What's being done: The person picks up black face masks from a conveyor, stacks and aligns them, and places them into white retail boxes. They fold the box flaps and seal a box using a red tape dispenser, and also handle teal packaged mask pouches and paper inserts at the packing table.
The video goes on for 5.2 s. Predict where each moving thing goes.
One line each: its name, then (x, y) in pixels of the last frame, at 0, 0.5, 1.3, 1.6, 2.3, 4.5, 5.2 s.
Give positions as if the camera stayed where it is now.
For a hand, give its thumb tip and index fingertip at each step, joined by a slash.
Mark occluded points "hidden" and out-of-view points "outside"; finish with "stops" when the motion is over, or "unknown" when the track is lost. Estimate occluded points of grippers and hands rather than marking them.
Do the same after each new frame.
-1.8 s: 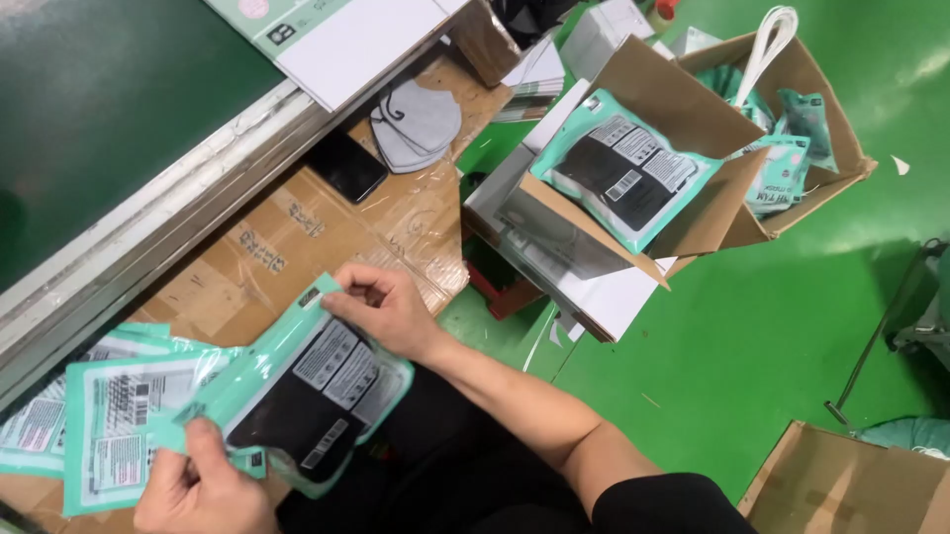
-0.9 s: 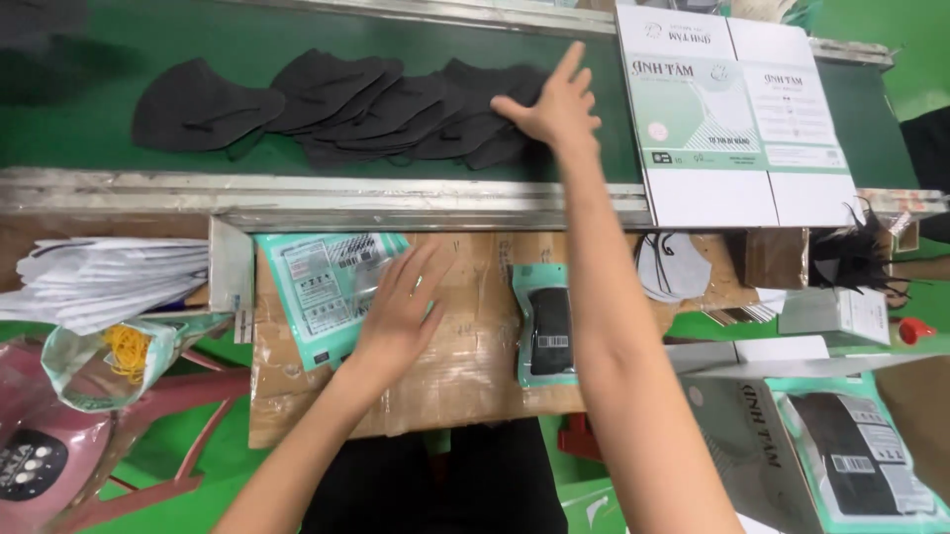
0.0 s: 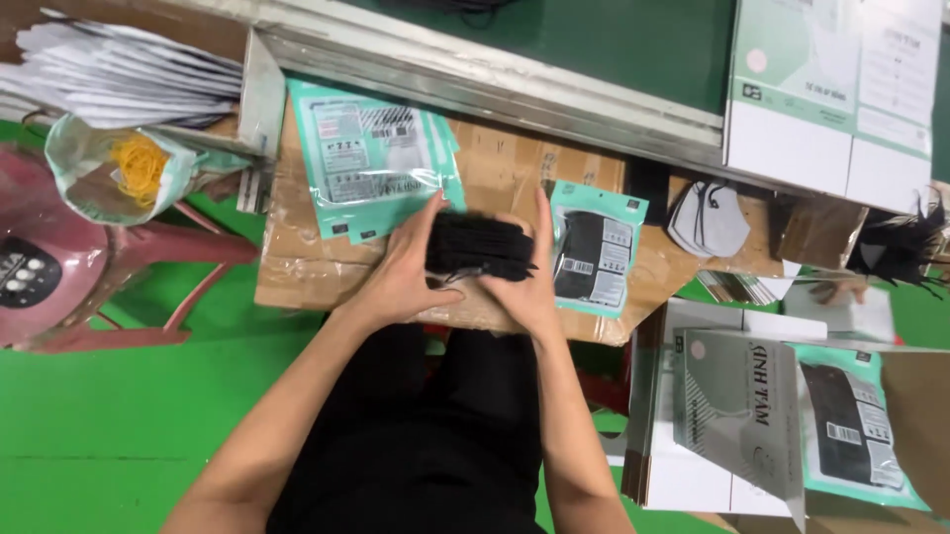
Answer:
stack of black masks: (479, 246) (471, 225) (428, 249) (438, 235) (452, 268) hidden hidden
teal mask pouch: (371, 160) (371, 160) (357, 164) (391, 166) (443, 254) hidden (300, 303)
bundle of empty teal pouches: hidden hidden hidden hidden hidden (774, 347) (889, 400)
left hand: (457, 297)/(432, 189) (427, 254)/(408, 193) (416, 252)/(421, 240) (419, 239)/(413, 220) (437, 268)/(431, 207) unknown
right hand: (468, 270)/(527, 190) (497, 235)/(500, 232) (443, 230)/(459, 217) (450, 226)/(477, 200) (464, 285)/(477, 265) (744, 373)/(756, 367) (918, 480)/(921, 471)

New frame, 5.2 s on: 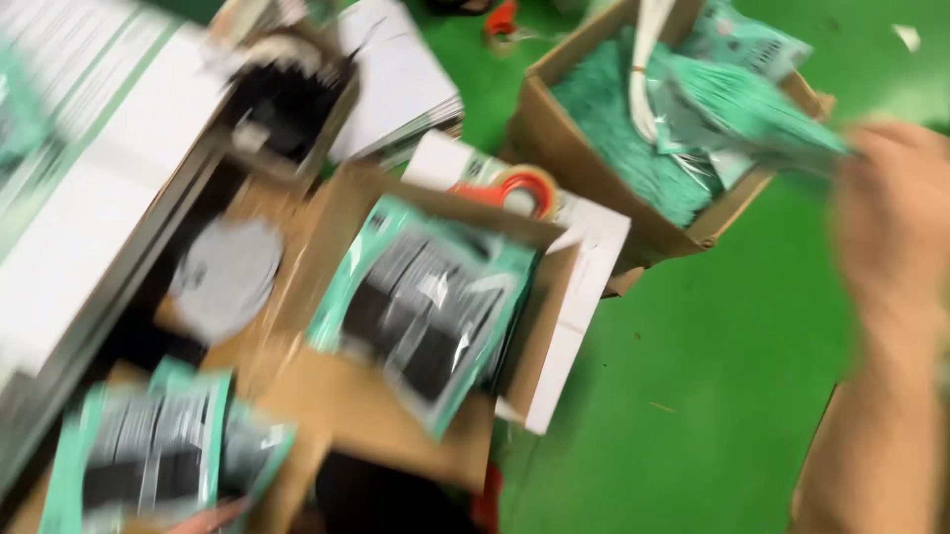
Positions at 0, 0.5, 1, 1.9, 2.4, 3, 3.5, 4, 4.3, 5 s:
bundle of empty teal pouches: (742, 116) outside outside outside outside outside outside outside stops
right hand: (845, 184)/(838, 171) outside outside outside outside outside outside outside outside outside

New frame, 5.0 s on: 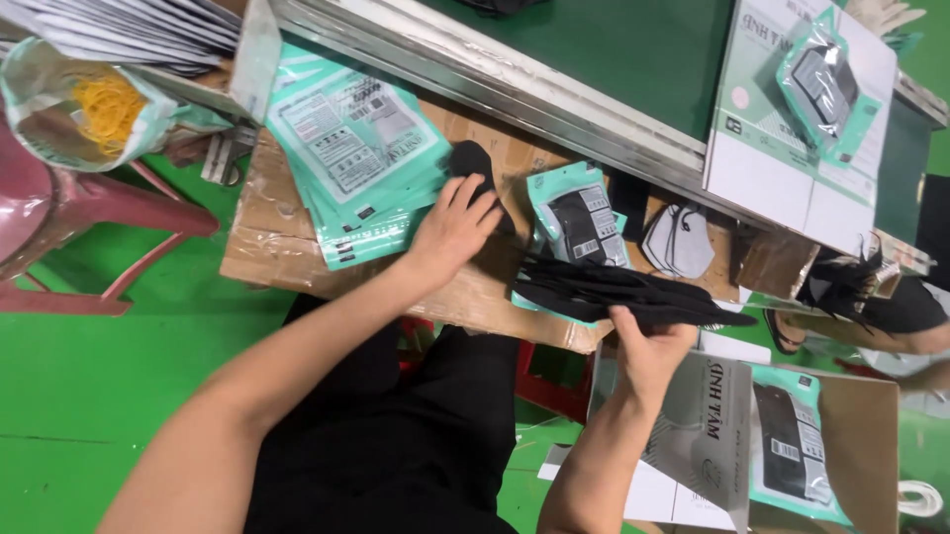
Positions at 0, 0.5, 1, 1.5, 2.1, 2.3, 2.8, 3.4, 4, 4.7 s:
stack of black masks: (623, 292) (536, 256) (490, 266) (543, 256) (496, 246) (510, 242) (482, 248) (477, 203) (460, 193) (462, 180)
teal mask pouch: hidden hidden hidden hidden (316, 136) (316, 136) (316, 136) (237, 113) (283, 210) (363, 142)
left hand: (469, 227)/(498, 201) (480, 294)/(476, 205) (473, 299)/(461, 207) (453, 281)/(443, 217) (361, 220)/(369, 199) (431, 286)/(430, 210) (418, 255)/(426, 254) (306, 187)/(307, 177) (370, 213)/(369, 203) (408, 198)/(392, 178)
right hand: (612, 305)/(636, 288) (521, 268)/(568, 220) (471, 292)/(538, 214) (556, 284)/(578, 257) (521, 263)/(545, 243) (544, 251)/(558, 215) (526, 256)/(530, 249) (512, 219)/(527, 193) (473, 170)/(473, 155) (483, 179)/(502, 149)

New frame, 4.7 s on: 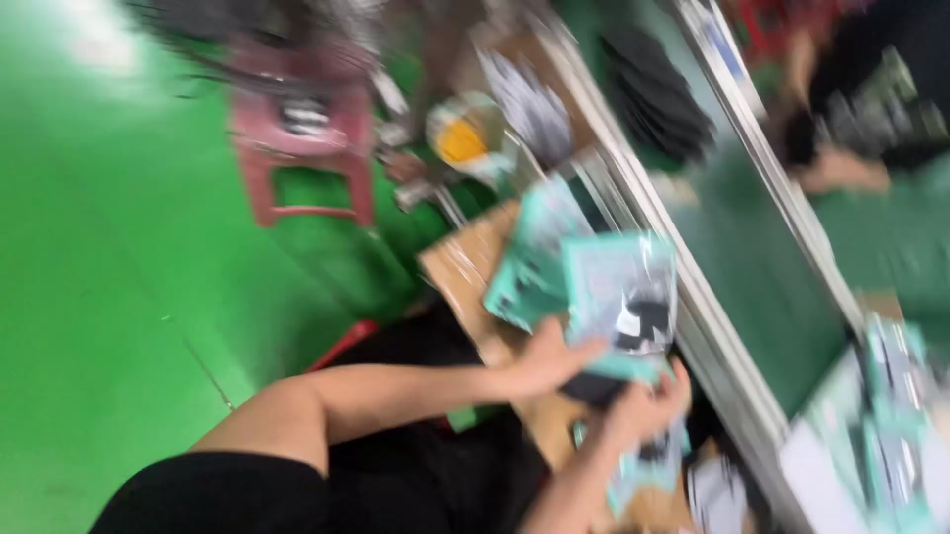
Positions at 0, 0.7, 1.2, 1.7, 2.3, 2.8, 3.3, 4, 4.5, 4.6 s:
teal mask pouch: (620, 301) (676, 365) (677, 425) (698, 459) (782, 395) stops
stack of black masks: hidden hidden hidden hidden (655, 181) (637, 354) (619, 375) (588, 369) (584, 379) (596, 373)
left hand: (602, 346)/(582, 325) (640, 367)/(658, 346) (637, 368)/(638, 368) (586, 364)/(619, 320) (571, 354)/(604, 314) (604, 348)/(633, 317) (587, 381)/(618, 344) (561, 382)/(566, 345) (567, 386)/(580, 322) (568, 356)/(586, 319)
right hand: (634, 365)/(658, 355) (617, 394)/(632, 389) (685, 451)/(684, 446) (695, 483)/(717, 493) (667, 238)/(672, 183) (648, 384)/(741, 364) (604, 390)/(687, 368) (580, 394)/(639, 374) (578, 396)/(602, 381) (596, 394)/(614, 384)

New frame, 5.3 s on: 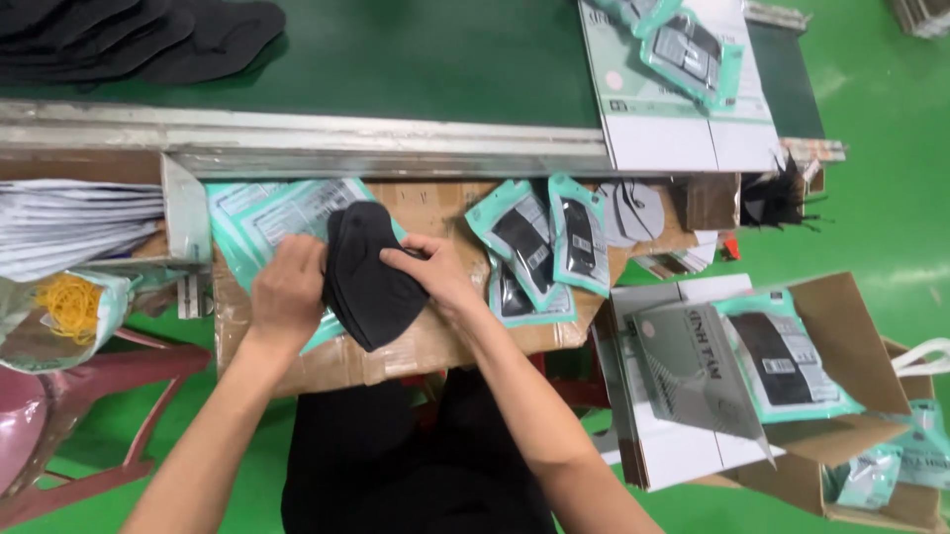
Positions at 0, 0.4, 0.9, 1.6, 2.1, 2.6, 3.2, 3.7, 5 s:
stack of black masks: (371, 274) (409, 242) (367, 259) hidden hidden hidden hidden hidden hidden
teal mask pouch: (289, 225) (392, 143) (310, 204) (571, 274) (598, 308) (605, 245) stops
white retail mask box: (764, 363) (764, 363) (764, 363) (764, 363) (764, 363) (773, 324) (785, 394) (726, 369) (717, 347)
left hand: (317, 258)/(321, 248) (352, 248)/(299, 224) (354, 295)/(347, 275) (486, 281)/(492, 260) (494, 262)/(483, 244) (628, 340)/(658, 264) (645, 390)/(693, 353) (628, 359)/(678, 372) (642, 346)/(672, 320)
right hand: (385, 259)/(390, 250) (433, 230)/(442, 211) (407, 305)/(417, 303) (545, 289)/(555, 274) (571, 274)/(576, 261) (671, 403)/(735, 390) (690, 437)/(666, 396) (677, 465)/(728, 433) (675, 165)/(691, 164)

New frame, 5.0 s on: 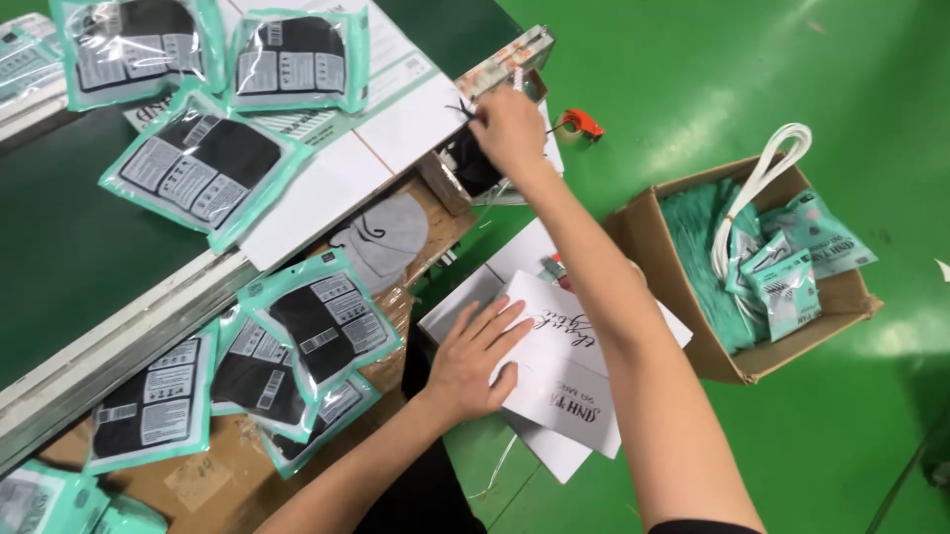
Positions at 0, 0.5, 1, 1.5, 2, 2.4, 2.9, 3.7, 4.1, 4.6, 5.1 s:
white retail mask box: (561, 360) (564, 367) (554, 336) (568, 351) (546, 330) (547, 330) (527, 326) (505, 323) (484, 284) (487, 292) hidden
black fabric scrap: hidden (501, 148) (539, 312) (539, 316) (525, 317) (539, 320) (513, 311) (472, 297) (472, 297) (475, 281) hidden
red tape dispenser: (564, 274) (564, 274) (564, 274) (592, 259) (643, 322) (641, 341) (630, 341) (519, 306) (645, 343) (590, 356) (677, 340)
left hand: (511, 364)/(528, 322) (524, 364)/(541, 324) (506, 350)/(517, 308) (514, 367)/(515, 304) (504, 356)/(523, 333) (552, 349)/(551, 293) (534, 289)/(525, 298) (492, 340)/(456, 239) (458, 316)/(468, 245) (456, 305)/(431, 254) (504, 280)/(506, 237)
right hand: (470, 124)/(484, 115) (519, 155)/(515, 144) (577, 304)/(559, 288) (611, 288)/(617, 264) (706, 320)/(689, 342) (682, 343)/(669, 342) (675, 344)/(669, 335) (555, 292)/(559, 292) (661, 341)/(672, 334) (601, 351)/(610, 345) (666, 351)/(681, 337)

